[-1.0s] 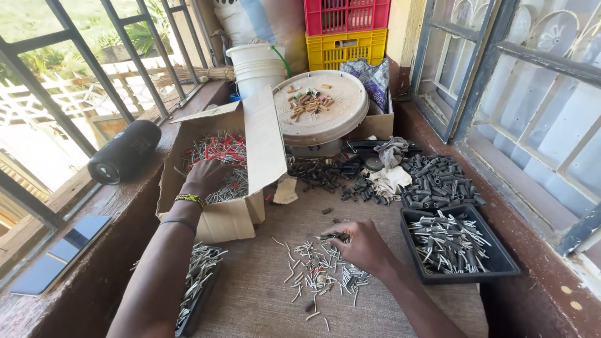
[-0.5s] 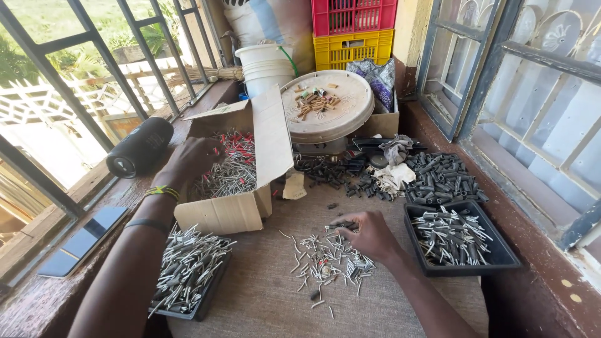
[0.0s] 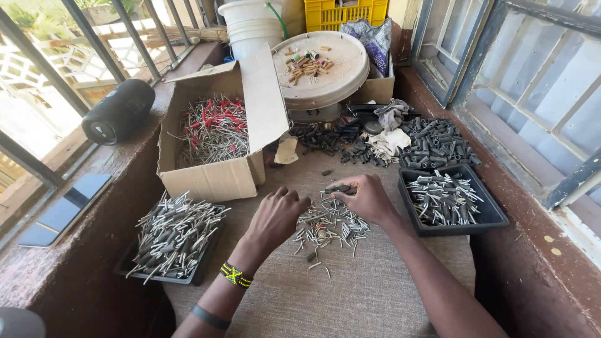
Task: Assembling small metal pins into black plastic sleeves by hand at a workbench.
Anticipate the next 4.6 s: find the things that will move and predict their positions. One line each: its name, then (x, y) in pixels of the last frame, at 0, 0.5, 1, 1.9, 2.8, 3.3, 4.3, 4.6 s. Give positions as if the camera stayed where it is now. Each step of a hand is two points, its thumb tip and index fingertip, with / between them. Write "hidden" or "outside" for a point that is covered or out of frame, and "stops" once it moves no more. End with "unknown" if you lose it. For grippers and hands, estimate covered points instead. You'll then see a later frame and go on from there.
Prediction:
black plastic sleeve: (342, 189) (335, 196) (335, 188) (328, 191) (332, 182) (323, 187) (299, 180) (300, 183)
thin metal pin: hidden (307, 195) (307, 194) (315, 192) (311, 186) (313, 189) (306, 178) (307, 182)
left hand: (294, 209)/(304, 207) (301, 197)/(301, 201) (305, 194)/(306, 193) (302, 205)/(328, 176) (316, 196)/(314, 174) (310, 192)/(314, 185) (293, 185)/(293, 179) (297, 188)/(297, 181)
right hand: (330, 199)/(326, 189) (327, 210)/(322, 197) (327, 196)/(325, 190) (323, 199)/(322, 197) (331, 185)/(330, 180) (326, 192)/(323, 187) (342, 231)/(339, 225) (376, 231)/(378, 234)

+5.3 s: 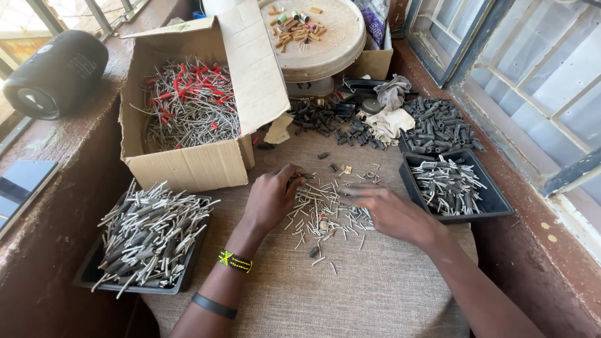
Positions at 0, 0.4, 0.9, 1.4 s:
small bunch of metal pins: hidden (371, 213) (377, 215) (370, 179)
right hand: (376, 209)/(343, 205) (390, 212)/(361, 201) (381, 227)/(374, 217) (375, 179)/(368, 169)

